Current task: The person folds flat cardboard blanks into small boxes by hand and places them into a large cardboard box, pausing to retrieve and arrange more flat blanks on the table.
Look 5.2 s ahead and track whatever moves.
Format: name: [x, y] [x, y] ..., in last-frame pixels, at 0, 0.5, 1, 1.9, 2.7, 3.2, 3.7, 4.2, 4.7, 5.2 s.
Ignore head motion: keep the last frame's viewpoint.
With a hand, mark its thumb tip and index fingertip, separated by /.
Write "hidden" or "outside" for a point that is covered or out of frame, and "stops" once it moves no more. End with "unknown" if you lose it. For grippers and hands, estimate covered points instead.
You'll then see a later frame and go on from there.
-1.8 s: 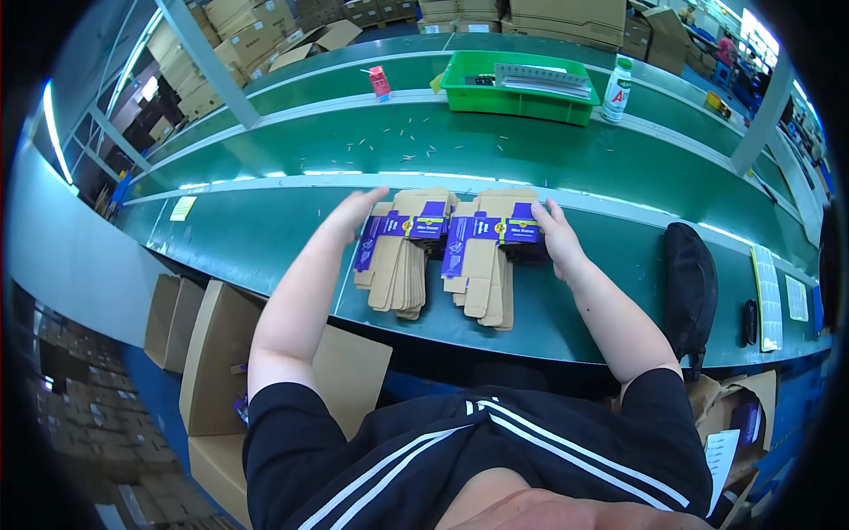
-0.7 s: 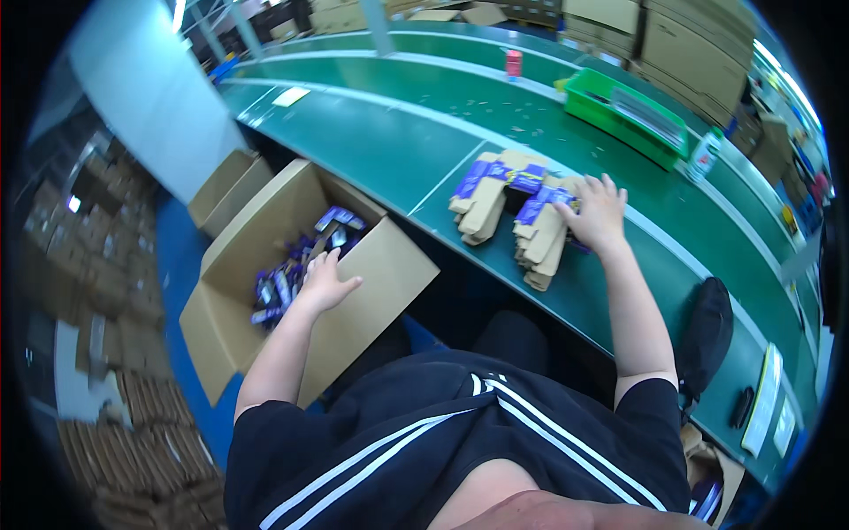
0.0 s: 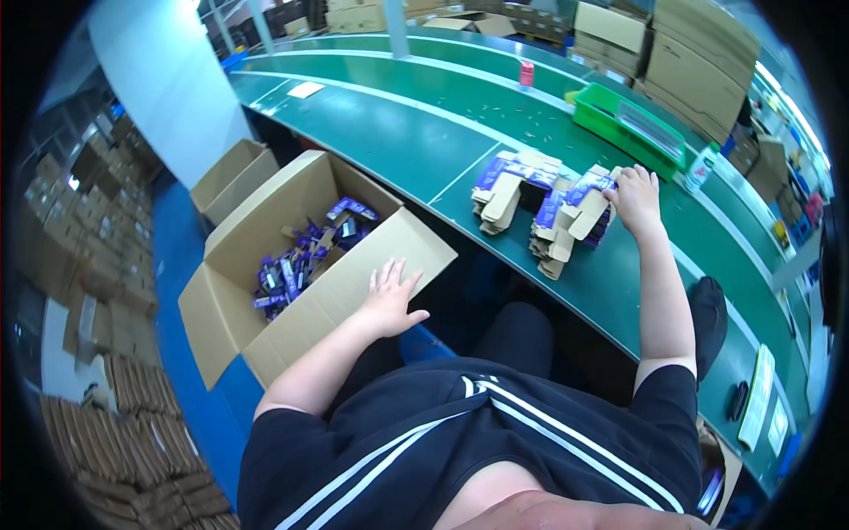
small purple cardboard box: [590, 203] [422, 266] [408, 273] [411, 279] [408, 288] [409, 273] [350, 237] hidden hidden hidden
small purple cardboard box: hidden hidden hidden hidden hidden hidden hidden [486, 171] [419, 245] [413, 272]
left hand: [424, 315]/[420, 272] [387, 257]/[428, 249] [384, 275]/[414, 265] [396, 281]/[382, 241] [398, 283]/[402, 259] [404, 282]/[401, 261] [327, 233]/[337, 226] [378, 241]/[394, 234] [418, 264]/[404, 223] [409, 276]/[397, 231]
right hand: [610, 190]/[621, 178] [427, 270]/[434, 241] [407, 278]/[416, 251] [435, 275]/[432, 249] [423, 285]/[409, 268] [422, 277]/[420, 267] [486, 188]/[488, 184] [501, 171]/[509, 153] [437, 256]/[439, 243] [440, 250]/[439, 253]

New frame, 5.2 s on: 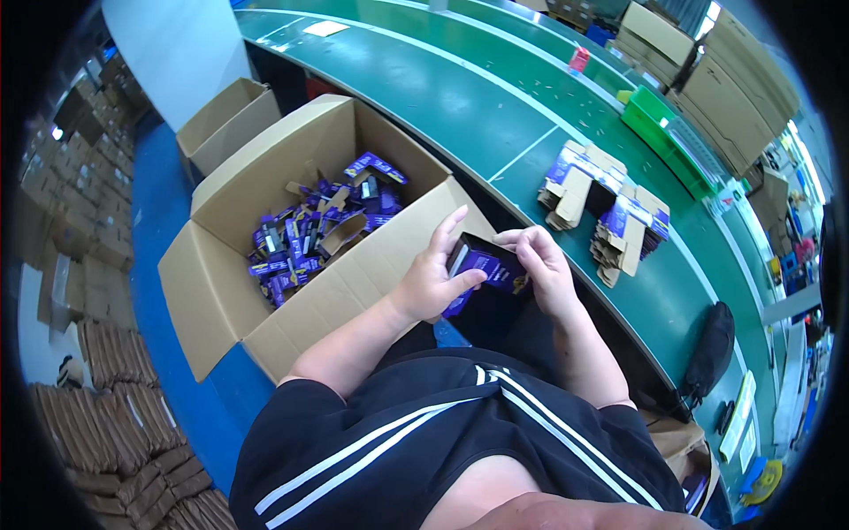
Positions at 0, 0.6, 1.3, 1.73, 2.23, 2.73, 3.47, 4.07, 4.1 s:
small purple cardboard box: [483, 268] [480, 273] [476, 259] [430, 226] hidden hidden hidden hidden hidden
small purple cardboard box: hidden hidden hidden hidden [565, 155] [473, 238] [478, 264] [471, 256] [471, 255]
left hand: [479, 272]/[464, 213] [475, 265]/[480, 239] [479, 270]/[479, 247] [420, 216]/[417, 200] [402, 204]/[418, 199] [465, 251]/[453, 198] [469, 264]/[452, 208] [469, 261]/[473, 235] [469, 261]/[473, 237]
right hand: [521, 248]/[517, 249] [507, 271]/[495, 257] [498, 268]/[500, 256] [544, 199]/[547, 186] [575, 161]/[583, 139] [499, 249]/[502, 229] [513, 240]/[505, 234] [497, 264]/[489, 255] [495, 265]/[489, 254]

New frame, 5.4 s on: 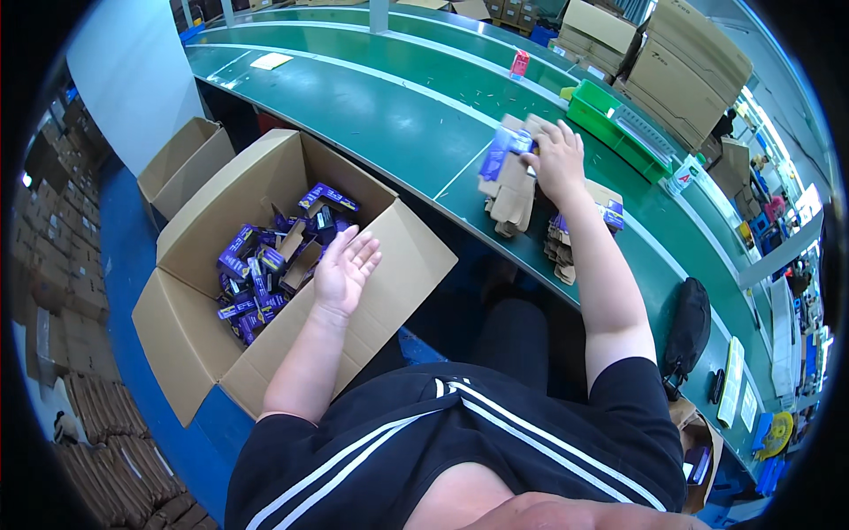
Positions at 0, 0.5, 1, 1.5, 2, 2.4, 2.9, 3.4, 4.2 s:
small purple cardboard box: [512, 152] [410, 263] [425, 271] [426, 292] [423, 298] [413, 282] [415, 280] [420, 278] [430, 279]
left hand: [337, 236]/[355, 229] [399, 265]/[386, 228] [423, 289]/[406, 241] [418, 294]/[410, 277] [417, 294]/[414, 273] [413, 280]/[413, 264] [421, 288]/[416, 269] [423, 290]/[417, 272] [424, 301]/[424, 276]
right hand: [524, 154]/[536, 139] [430, 278]/[432, 247] [446, 267]/[458, 236] [457, 266]/[454, 264] [443, 284]/[428, 273] [440, 278]/[435, 253] [438, 284]/[435, 275] [441, 289]/[439, 283] [444, 280]/[444, 254]

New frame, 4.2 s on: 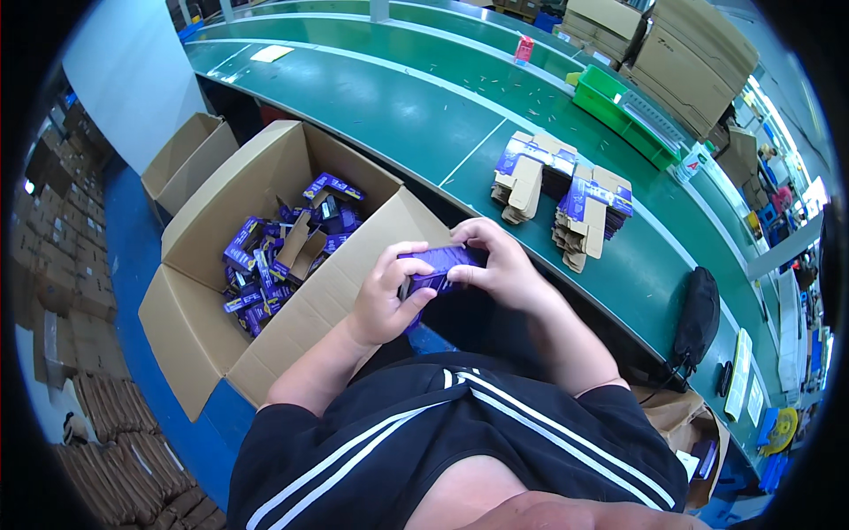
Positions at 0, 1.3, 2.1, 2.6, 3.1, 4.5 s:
small purple cardboard box: hidden [413, 237] [431, 269] [425, 273] [422, 260] hidden
left hand: [432, 290]/[432, 265] [405, 250]/[372, 202] [421, 282]/[398, 218] [418, 274]/[420, 252] [425, 270]/[418, 251] [399, 254]/[382, 209]
right hand: [453, 269]/[452, 241] [442, 242]/[442, 227] [462, 248]/[437, 235] [453, 272]/[436, 255] [446, 267]/[443, 252] [438, 255]/[438, 233]

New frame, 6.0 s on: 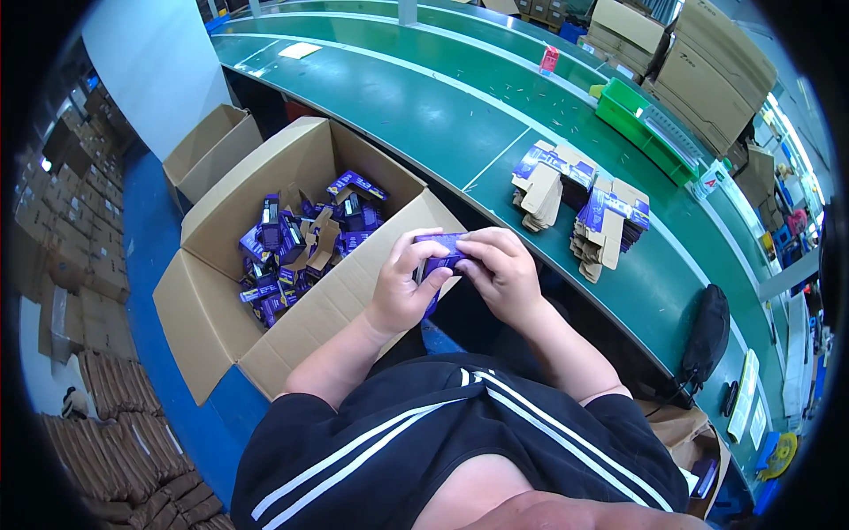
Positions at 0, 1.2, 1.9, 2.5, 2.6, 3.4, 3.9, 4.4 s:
small purple cardboard box: hidden [611, 209] [455, 245] [452, 270] [456, 273] [444, 260] [452, 265] hidden
left hand: [449, 269]/[446, 249] [373, 227]/[392, 226] [452, 256]/[436, 210] [444, 276]/[423, 220] [448, 283]/[433, 222] [447, 272]/[445, 250] [458, 291]/[456, 259] [339, 227]/[361, 229]
right hand: [464, 262]/[461, 248] [626, 213]/[631, 197] [492, 249]/[497, 229] [489, 247]/[481, 230] [491, 246]/[477, 230] [469, 266]/[466, 251] [479, 272]/[479, 261] [622, 210]/[631, 202]

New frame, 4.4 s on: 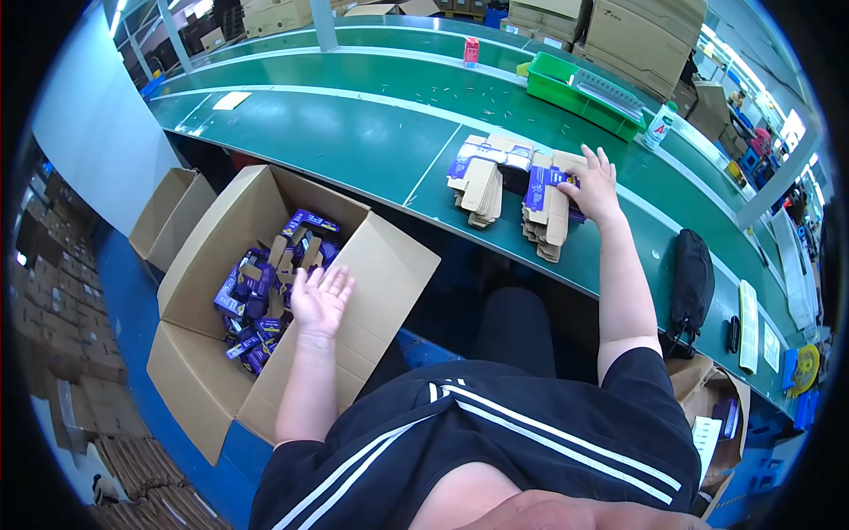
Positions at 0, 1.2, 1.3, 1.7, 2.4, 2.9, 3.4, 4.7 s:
small purple cardboard box: [554, 185] [407, 286] [409, 288] [408, 295] [400, 280] [407, 278] hidden hidden
small purple cardboard box: hidden hidden hidden hidden hidden hidden [555, 186] [405, 281]
left hand: [295, 271]/[319, 267] [400, 292]/[366, 244] [403, 296]/[372, 246] [399, 298]/[388, 256] [401, 290]/[393, 267] [417, 301]/[408, 276] [277, 266]/[296, 264] [399, 282]/[371, 243]
right hand: [569, 182]/[576, 171] [435, 274]/[426, 266] [434, 265]/[423, 261] [428, 281]/[406, 275] [423, 280]/[415, 269] [434, 281]/[434, 270] [568, 184]/[578, 175] [437, 259]/[432, 253]

